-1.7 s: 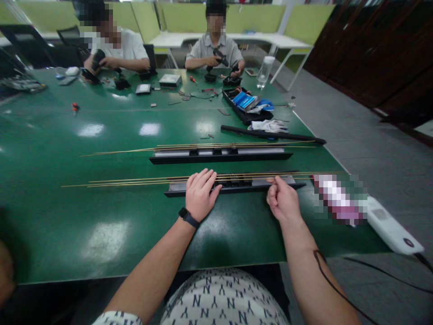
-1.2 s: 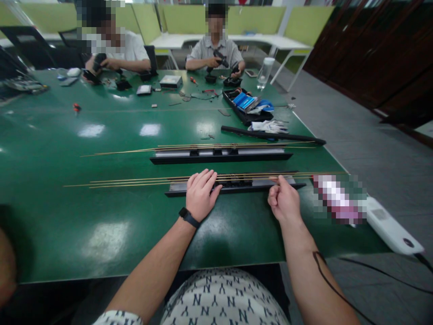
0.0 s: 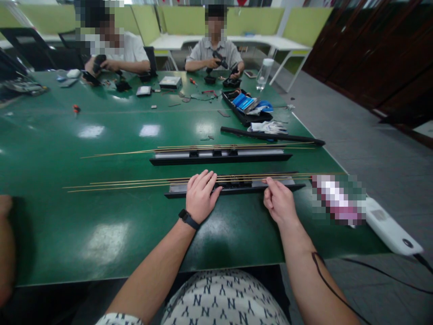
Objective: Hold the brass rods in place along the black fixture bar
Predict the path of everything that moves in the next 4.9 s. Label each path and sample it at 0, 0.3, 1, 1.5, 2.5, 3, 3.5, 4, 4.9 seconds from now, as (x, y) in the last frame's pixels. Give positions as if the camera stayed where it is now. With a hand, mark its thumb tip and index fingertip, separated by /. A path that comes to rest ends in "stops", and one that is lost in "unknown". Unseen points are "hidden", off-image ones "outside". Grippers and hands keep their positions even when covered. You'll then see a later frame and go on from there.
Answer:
right hand: (268, 178)/(266, 182) (272, 177)/(269, 181) (272, 177)/(267, 181) (273, 177)/(268, 181) (270, 177)/(265, 181) (271, 177)/(268, 181) (275, 177)/(270, 180) (276, 177)/(273, 181) (285, 175)/(280, 180)

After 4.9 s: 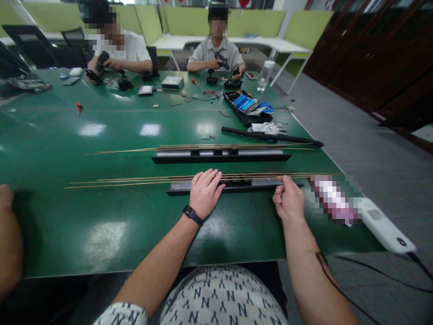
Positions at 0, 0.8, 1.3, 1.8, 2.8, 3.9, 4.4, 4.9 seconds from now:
left hand: (223, 185)/(224, 174) (218, 184)/(223, 174) (216, 184)/(222, 174) (214, 183)/(219, 174) (214, 183)/(217, 172) (234, 185)/(236, 169) (235, 184)/(239, 174) (250, 183)/(245, 175)
right hand: (284, 174)/(279, 179) (282, 175)/(278, 179) (275, 176)/(271, 179) stops

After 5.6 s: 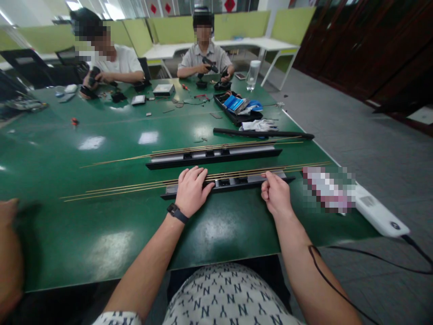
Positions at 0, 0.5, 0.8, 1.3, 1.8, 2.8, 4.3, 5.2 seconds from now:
left hand: (212, 184)/(209, 171) (204, 184)/(204, 173) (200, 184)/(201, 174) (198, 184)/(199, 174) (211, 187)/(209, 172) (212, 187)/(207, 172) unknown
right hand: (267, 171)/(263, 175) (267, 171)/(265, 175) (267, 171)/(264, 175) (267, 171)/(264, 175) (270, 171)/(267, 175) (276, 170)/(273, 173) (261, 172)/(258, 176) (274, 169)/(273, 174)

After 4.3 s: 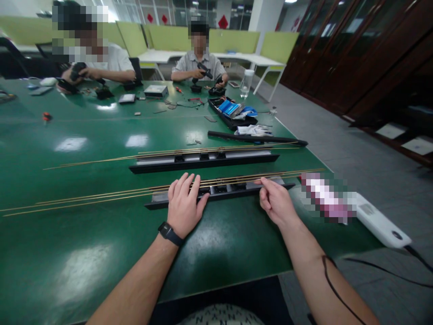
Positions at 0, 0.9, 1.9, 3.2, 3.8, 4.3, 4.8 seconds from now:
right hand: (261, 177)/(257, 181) (275, 175)/(272, 180) (273, 176)/(268, 180) (264, 176)/(261, 181) stops

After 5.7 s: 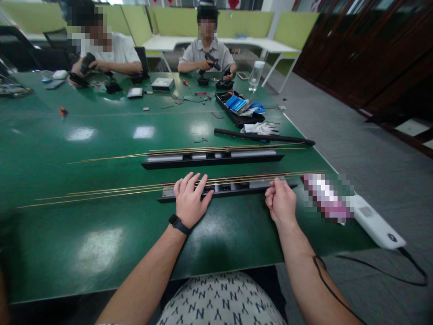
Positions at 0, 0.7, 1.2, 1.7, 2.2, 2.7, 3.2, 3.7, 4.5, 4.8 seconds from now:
right hand: (276, 177)/(272, 184) (276, 180)/(270, 177) (270, 181)/(266, 181) (265, 177)/(261, 182) (272, 176)/(269, 181) (270, 176)/(268, 181) (277, 175)/(274, 181) (281, 175)/(276, 180) (276, 175)/(273, 181) (281, 175)/(277, 179)

